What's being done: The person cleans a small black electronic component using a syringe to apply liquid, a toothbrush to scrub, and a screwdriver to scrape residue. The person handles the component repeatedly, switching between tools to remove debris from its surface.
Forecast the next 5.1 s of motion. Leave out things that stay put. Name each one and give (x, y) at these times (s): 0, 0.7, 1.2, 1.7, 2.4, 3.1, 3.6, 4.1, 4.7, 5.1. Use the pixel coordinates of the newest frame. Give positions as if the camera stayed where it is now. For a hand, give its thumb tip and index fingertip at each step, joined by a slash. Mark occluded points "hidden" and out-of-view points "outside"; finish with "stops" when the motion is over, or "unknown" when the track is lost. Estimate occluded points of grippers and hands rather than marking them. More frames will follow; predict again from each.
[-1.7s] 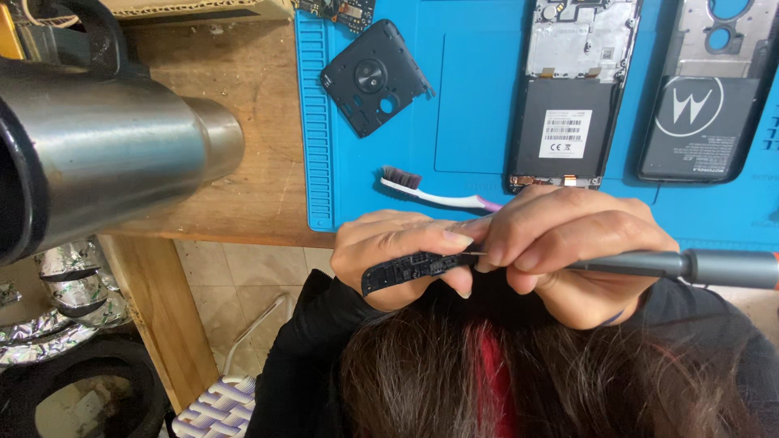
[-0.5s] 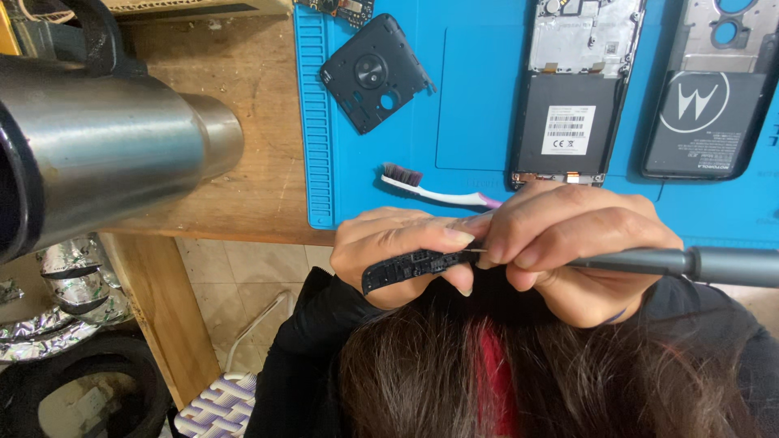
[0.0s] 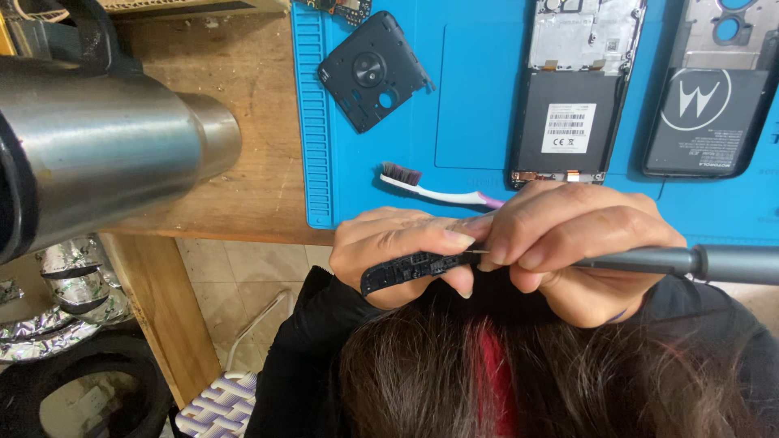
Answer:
gray and orange precision screwdriver: (654, 260) (649, 259) (649, 259) (647, 260) (647, 259) (649, 257) (670, 260) (657, 253) (643, 266) (609, 292)
left hand: (473, 285)/(467, 238) (471, 286)/(461, 239) (469, 284)/(461, 238) (471, 285)/(461, 238) (468, 287)/(462, 238) (471, 286)/(462, 240) (481, 293)/(466, 235) (455, 273)/(465, 234) (477, 280)/(461, 232) (475, 294)/(466, 238)
right hand: (528, 271)/(531, 268) (517, 268)/(526, 267) (514, 270)/(525, 266) (515, 273)/(525, 265) (523, 270)/(526, 268) (514, 275)/(529, 269) (542, 276)/(558, 270) (533, 268)/(546, 257) (559, 268)/(546, 267) (524, 288)/(534, 284)

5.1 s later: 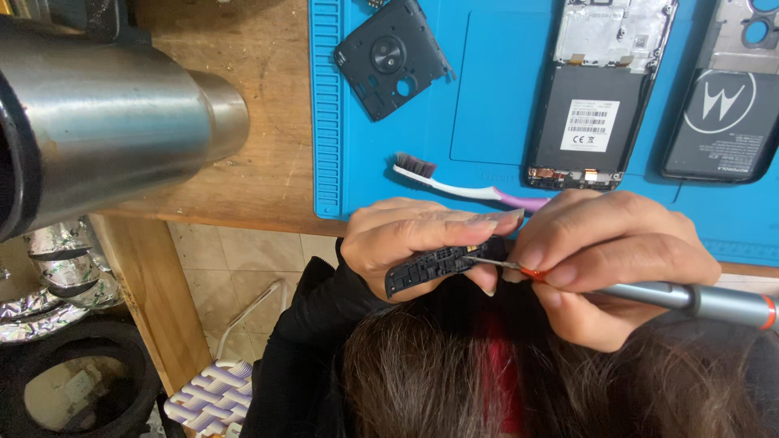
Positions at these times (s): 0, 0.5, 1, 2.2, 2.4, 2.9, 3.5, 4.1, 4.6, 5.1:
gray and orange precision screwdriver: (639, 291) (656, 276) (653, 274) (666, 265) (668, 266) (667, 268) (663, 270) (660, 269) (617, 287) (603, 311)
left hand: (494, 289)/(490, 230) (497, 285)/(491, 231) (495, 284)/(489, 232) (504, 285)/(492, 233) (482, 280)/(493, 237) (483, 274)/(494, 239) (492, 283)/(496, 239) (486, 271)/(496, 243) (502, 281)/(499, 230) (499, 271)/(501, 229)
right hand: (546, 284)/(559, 280) (555, 281)/(564, 270) (552, 281)/(561, 270) (571, 275)/(579, 271) (576, 270)/(581, 271) (575, 271)/(582, 274) (570, 272)/(576, 271) (565, 273)/(574, 268) (538, 290)/(544, 282) (527, 306)/(530, 304)

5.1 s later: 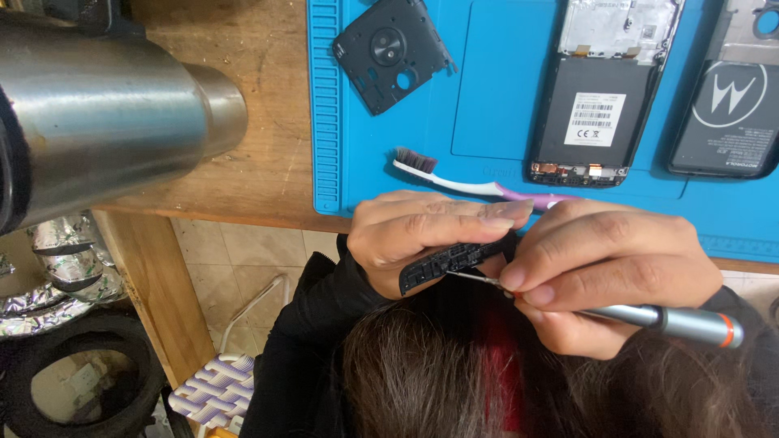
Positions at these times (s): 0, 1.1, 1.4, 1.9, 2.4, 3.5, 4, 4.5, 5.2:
small black phone speaker module: (449, 260) (442, 255) (436, 249) (432, 263) (424, 241) (267, 307) (254, 275) (282, 283) (206, 298)
gray and orange precision screwdriver: (609, 310) (707, 285) (751, 304) outside outside outside stops
white and purple toothbrush: (493, 190) (493, 190) (493, 190) (493, 190) (493, 190) (478, 157) (416, 182) (423, 196) (445, 196)
left hand: (501, 269)/(503, 225) (489, 251)/(489, 224) (505, 243)/(484, 216) (491, 258)/(479, 237) (474, 244)/(462, 208) (331, 325)/(273, 261) (277, 296)/(284, 224) (282, 296)/(272, 236) (206, 309)/(214, 267)
right hand: (530, 304)/(533, 302) (647, 256)/(685, 251) (675, 260)/(702, 239) outside outside (565, 283)/(525, 229) (482, 266)/(437, 253) (477, 281)/(435, 274) (549, 278)/(463, 289)

